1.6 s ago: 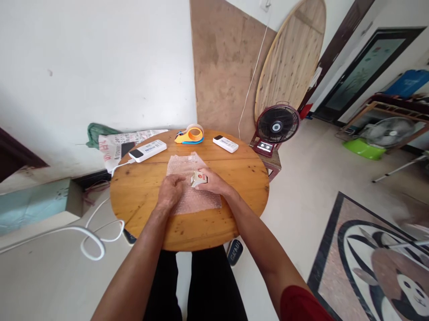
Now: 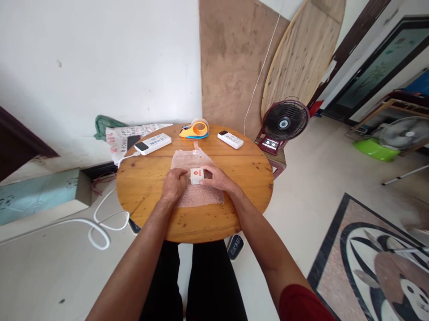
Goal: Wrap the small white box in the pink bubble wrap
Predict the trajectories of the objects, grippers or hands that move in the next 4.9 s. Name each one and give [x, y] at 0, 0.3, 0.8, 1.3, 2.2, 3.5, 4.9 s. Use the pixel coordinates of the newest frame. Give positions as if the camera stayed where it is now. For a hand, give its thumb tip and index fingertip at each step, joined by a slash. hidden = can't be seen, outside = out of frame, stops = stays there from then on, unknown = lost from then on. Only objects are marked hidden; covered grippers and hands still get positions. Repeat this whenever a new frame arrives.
pink bubble wrap sheet: [196, 179] [196, 179] [196, 179] [197, 174] [195, 167] [195, 169] [191, 166]
left hand: [184, 176]/[189, 172] [183, 175]/[188, 171] [191, 208]/[192, 208] [192, 193]/[193, 196] [190, 175]/[187, 173] [195, 171]/[191, 173] [194, 170]/[192, 169]
right hand: [200, 183]/[197, 171] [200, 183]/[196, 171] [203, 182]/[197, 169] [200, 173]/[198, 169] [204, 172]/[205, 173] [205, 170]/[208, 172] [195, 176]/[193, 174]

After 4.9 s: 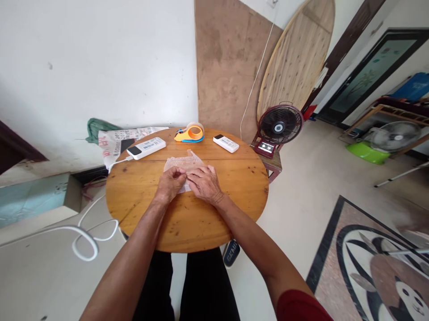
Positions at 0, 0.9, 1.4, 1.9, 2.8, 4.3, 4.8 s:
pink bubble wrap sheet: [185, 171] [182, 175] [182, 174] [184, 171] [189, 171] [198, 171] [199, 172]
left hand: [188, 176]/[186, 175] [175, 186]/[163, 194] [181, 181]/[175, 184] [181, 181]/[177, 183] [190, 178]/[190, 178] [193, 181]/[194, 183] [193, 181]/[195, 184]
right hand: [189, 182]/[187, 179] [190, 183]/[185, 180] [189, 182]/[186, 180] [189, 182]/[185, 179] [196, 181]/[190, 165] [207, 172]/[207, 175] [207, 180]/[208, 181]

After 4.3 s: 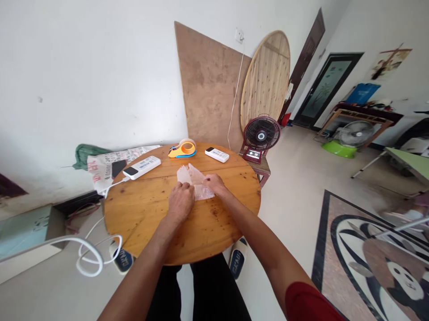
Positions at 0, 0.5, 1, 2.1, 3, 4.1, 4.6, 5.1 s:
left hand: [191, 193]/[193, 194] [192, 192]/[193, 195] [192, 192]/[195, 192] [196, 187]/[190, 185] stops
right hand: [204, 182]/[203, 185] [204, 189]/[206, 191] [194, 182]/[195, 182] [186, 185]/[184, 180] [192, 180]/[190, 182] [184, 176]/[192, 174] [187, 171]/[190, 170] [189, 176]/[194, 176]

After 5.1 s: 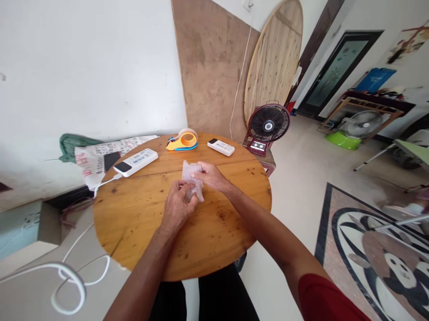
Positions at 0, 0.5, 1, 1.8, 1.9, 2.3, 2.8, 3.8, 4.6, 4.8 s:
pink bubble wrap sheet: [192, 180] [191, 182] [190, 185] [190, 193] [190, 194] [191, 196] stops
left hand: [194, 195]/[195, 187] [194, 194]/[194, 188] [191, 192]/[177, 176] [188, 196]/[189, 190] [187, 200]/[189, 191] [187, 201]/[188, 194] [182, 204]/[184, 199] [186, 203]/[182, 192] [191, 197]/[191, 190] [187, 193]/[189, 193]
right hand: [191, 175]/[197, 175] [191, 177]/[196, 176] [192, 186]/[192, 185] [195, 195]/[190, 195] [194, 195]/[191, 196] [197, 201]/[191, 198] [201, 203]/[191, 202] [202, 200]/[192, 200] [199, 205]/[193, 190] [194, 208]/[189, 188]

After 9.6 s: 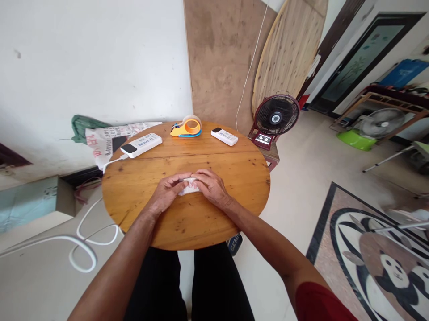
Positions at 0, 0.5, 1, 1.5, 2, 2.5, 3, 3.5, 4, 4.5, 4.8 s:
left hand: [191, 183]/[192, 176] [190, 179]/[192, 174] [189, 178]/[190, 173] [190, 177]/[190, 173] [189, 176]/[190, 173] [188, 176]/[189, 172] [179, 174]/[177, 168] [176, 173]/[174, 169] stops
right hand: [194, 182]/[189, 176] [193, 185]/[188, 177] [194, 185]/[189, 180] [194, 186]/[190, 180] [194, 184]/[187, 176] [194, 184]/[194, 166] [195, 186]/[196, 166] [195, 185]/[195, 167] [203, 175]/[198, 167] [207, 172]/[201, 167] [207, 172]/[201, 168]

